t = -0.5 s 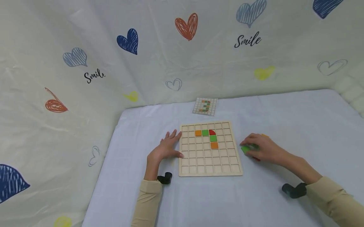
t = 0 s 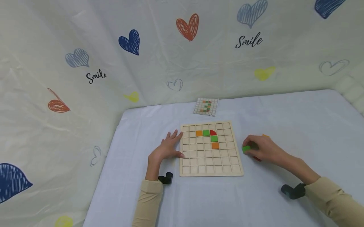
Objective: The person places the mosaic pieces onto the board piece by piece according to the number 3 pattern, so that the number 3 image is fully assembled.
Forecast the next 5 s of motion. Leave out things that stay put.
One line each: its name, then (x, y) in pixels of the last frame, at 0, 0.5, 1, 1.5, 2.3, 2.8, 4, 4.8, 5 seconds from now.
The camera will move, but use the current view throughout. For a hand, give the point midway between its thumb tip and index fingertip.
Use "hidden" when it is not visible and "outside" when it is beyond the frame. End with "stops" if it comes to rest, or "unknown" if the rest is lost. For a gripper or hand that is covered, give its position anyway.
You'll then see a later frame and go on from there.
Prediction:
green square tile: (246, 149) (241, 148) (234, 147) (226, 145) (214, 144) (208, 145) stops
right hand: (250, 151) (246, 147) (241, 146) (233, 146) (220, 146) (214, 146) (218, 146) (232, 147) (236, 148)

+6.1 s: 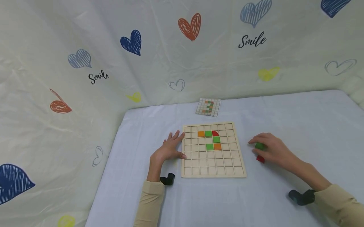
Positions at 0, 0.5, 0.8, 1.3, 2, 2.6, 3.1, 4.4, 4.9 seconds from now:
green square tile: (259, 146) (259, 146) (258, 146) (256, 147) (247, 146) (235, 148) (226, 151) (218, 154) (218, 154)
right hand: (257, 149) (262, 148) (262, 148) (260, 150) (255, 147) (241, 150) (232, 152) (228, 155) (242, 152)

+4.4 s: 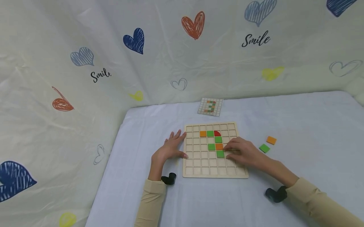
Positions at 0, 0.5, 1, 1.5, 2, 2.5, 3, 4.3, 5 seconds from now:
red quarter-circle tile: (263, 160) (263, 160) (263, 160) (263, 160) (262, 158) (261, 157) (259, 155) (227, 159) (221, 162)
right hand: (230, 155) (244, 152) (256, 150) (264, 153) (267, 159) (265, 159) (263, 157) (233, 160) (226, 163)

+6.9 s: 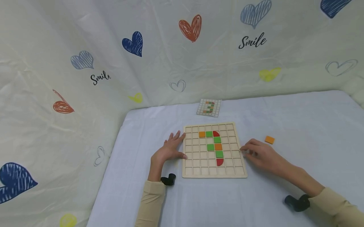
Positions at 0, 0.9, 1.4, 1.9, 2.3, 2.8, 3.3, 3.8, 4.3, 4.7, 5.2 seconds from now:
green square tile: (263, 147) (263, 147) (263, 147) (263, 146) (259, 147) (250, 147) (241, 149) (229, 152) (219, 157) (213, 161) (212, 162)
right hand: (248, 155) (268, 145) (271, 143) (268, 147) (265, 145) (258, 148) (248, 150) (236, 154) (226, 159) (220, 163) (218, 163)

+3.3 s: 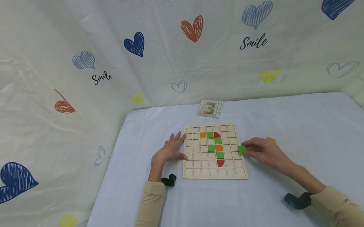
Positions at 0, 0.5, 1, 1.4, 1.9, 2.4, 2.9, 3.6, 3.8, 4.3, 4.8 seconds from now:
green square tile: (242, 149) (230, 153) (220, 158) (214, 162) stops
right hand: (249, 151) (237, 155) (227, 160) (221, 164) (219, 164) (219, 165) (223, 163) (236, 157) (240, 155) (254, 146) (265, 141)

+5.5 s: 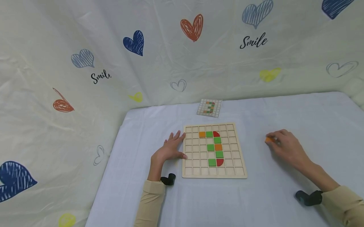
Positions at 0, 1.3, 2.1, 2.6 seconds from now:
orange square tile: (268, 139) (242, 147) (225, 152) (213, 157)
right hand: (273, 141) (251, 149) (231, 154) (220, 158)

